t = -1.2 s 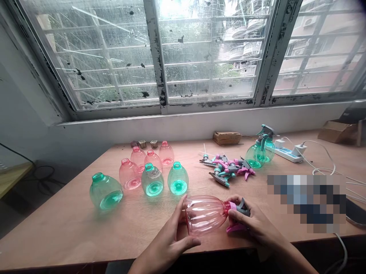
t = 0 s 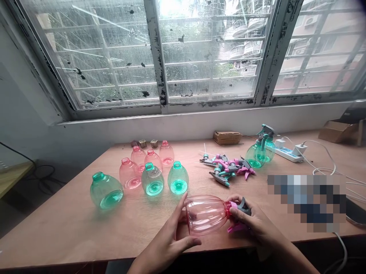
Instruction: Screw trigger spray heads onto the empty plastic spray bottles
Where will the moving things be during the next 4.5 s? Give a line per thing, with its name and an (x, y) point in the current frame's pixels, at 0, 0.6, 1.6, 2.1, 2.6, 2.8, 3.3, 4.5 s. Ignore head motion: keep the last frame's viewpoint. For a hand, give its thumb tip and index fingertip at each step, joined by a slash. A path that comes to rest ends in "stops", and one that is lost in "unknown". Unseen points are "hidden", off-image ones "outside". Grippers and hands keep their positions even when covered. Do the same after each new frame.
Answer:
left hand: (197, 242)/(186, 194) (197, 240)/(185, 193) (196, 236)/(185, 193) (196, 236)/(185, 195) (195, 236)/(184, 193) (195, 233)/(182, 194) stops

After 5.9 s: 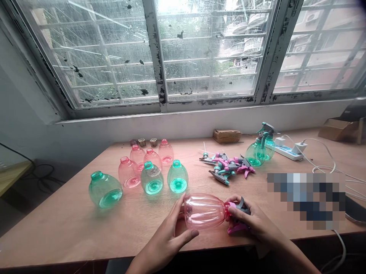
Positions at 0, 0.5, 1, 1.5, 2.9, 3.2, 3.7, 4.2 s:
pink plastic bottle: (205, 211) (205, 211) (205, 210) (205, 207) (206, 206) (206, 207) (207, 216) (207, 226)
pink and grey spray head: (238, 213) (239, 213) (239, 214) (239, 214) (239, 213) (240, 214) (241, 218) (240, 220)
left hand: (195, 231)/(186, 194) (195, 231)/(186, 194) (196, 234)/(183, 192) (194, 228)/(185, 192) (193, 223)/(187, 194) (193, 225)/(187, 192) (197, 237)/(189, 195) (202, 254)/(193, 202)
right hand: (228, 207)/(225, 207) (229, 207)/(225, 207) (229, 207)/(226, 206) (228, 207)/(226, 206) (229, 208)/(228, 209) (229, 207)/(228, 211) (229, 212)/(230, 217) (228, 217)/(229, 211)

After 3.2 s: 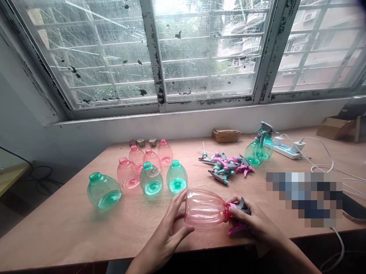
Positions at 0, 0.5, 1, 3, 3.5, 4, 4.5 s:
pink plastic bottle: (205, 208) (207, 217) (207, 226) hidden hidden (274, 160) (274, 160)
pink and grey spray head: (239, 214) (240, 218) (239, 221) hidden hidden (289, 142) (289, 142)
left hand: (192, 225)/(186, 192) (196, 237)/(189, 195) (201, 255)/(192, 203) (198, 239)/(210, 246) (202, 240)/(211, 248) (184, 207)/(183, 187) (191, 187)/(194, 169)
right hand: (229, 207)/(228, 211) (229, 212)/(230, 217) (228, 217)/(229, 211) unknown

